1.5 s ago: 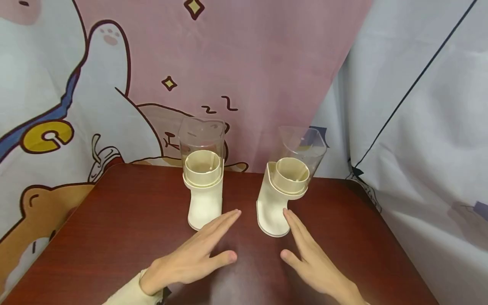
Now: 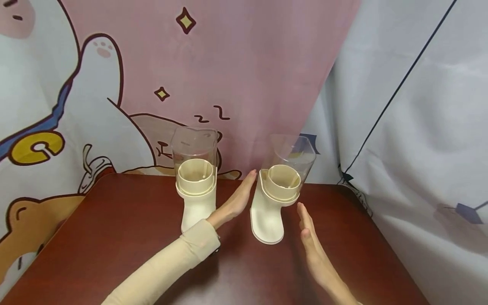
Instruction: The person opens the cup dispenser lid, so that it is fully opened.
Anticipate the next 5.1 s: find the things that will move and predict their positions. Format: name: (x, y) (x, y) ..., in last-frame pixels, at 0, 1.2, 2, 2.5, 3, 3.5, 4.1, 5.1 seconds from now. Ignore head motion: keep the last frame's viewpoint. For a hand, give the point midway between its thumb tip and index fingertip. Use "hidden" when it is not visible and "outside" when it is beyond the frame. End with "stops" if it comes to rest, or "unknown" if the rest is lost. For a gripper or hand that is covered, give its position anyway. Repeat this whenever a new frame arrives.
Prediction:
cream cup dispenser base: (272, 203) (275, 211) (278, 209) (277, 209) (274, 223) (255, 249) (237, 258) (234, 260)
clear plastic dispenser lid: (291, 164) (295, 173) (293, 173) (296, 174) (292, 189) (269, 213) (244, 226) (243, 221)
left hand: (259, 172) (258, 189) (277, 208) (277, 193) (273, 212) (249, 235) (228, 248) (222, 249)
right hand: (307, 213) (320, 207) (310, 205) (308, 179) (301, 193) (280, 223) (256, 238) (260, 223)

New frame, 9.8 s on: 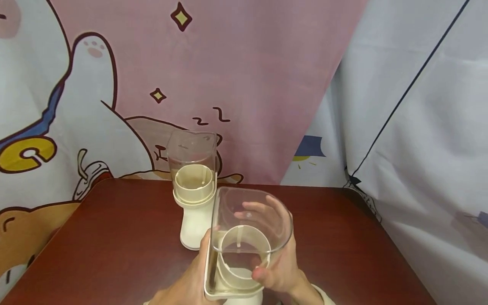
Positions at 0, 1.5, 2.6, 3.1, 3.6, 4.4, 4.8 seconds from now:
clear plastic dispenser lid: (251, 234) (252, 239) (261, 227) (300, 201) (319, 179) (344, 180) (337, 191)
right hand: (269, 232) (272, 239) (297, 217) (340, 203) (364, 188) (362, 172) (352, 183)

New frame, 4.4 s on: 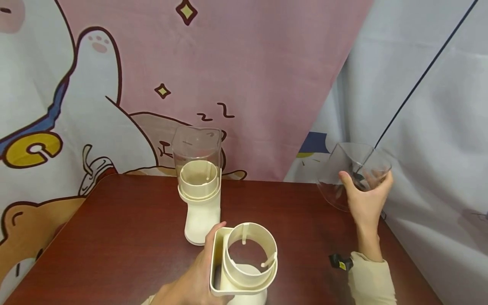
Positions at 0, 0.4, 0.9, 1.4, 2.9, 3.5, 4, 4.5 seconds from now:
clear plastic dispenser lid: (352, 177) (343, 189) (341, 197) stops
right hand: (368, 169) (358, 181) (354, 186) (354, 196) (297, 221) (282, 207) (257, 211) (260, 211)

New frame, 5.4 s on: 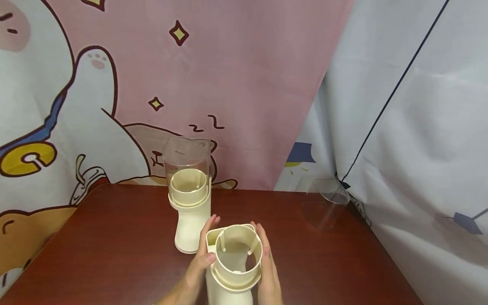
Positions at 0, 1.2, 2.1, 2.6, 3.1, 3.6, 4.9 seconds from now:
cream cup dispenser base: (233, 269) (261, 253) (281, 213) (284, 201) stops
right hand: (267, 235) (286, 214) (306, 182) (311, 173) (312, 172) (322, 179) (305, 211)

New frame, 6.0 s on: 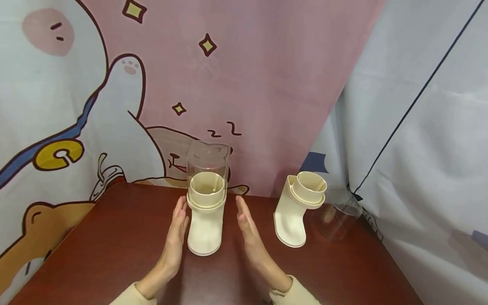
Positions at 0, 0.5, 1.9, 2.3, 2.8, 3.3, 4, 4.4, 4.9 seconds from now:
cream cup dispenser base: (206, 213) (208, 216) (206, 217) (207, 220) (200, 232) (189, 256) (187, 260) stops
clear plastic dispenser lid: (208, 169) (208, 174) (208, 177) (208, 180) (200, 194) (188, 220) stops
left hand: (188, 203) (201, 214) (194, 200) (203, 200) (198, 214) (186, 243) (180, 250) stops
right hand: (246, 204) (233, 200) (232, 194) (217, 199) (210, 213) (202, 239) (205, 226) (206, 223) (208, 222)

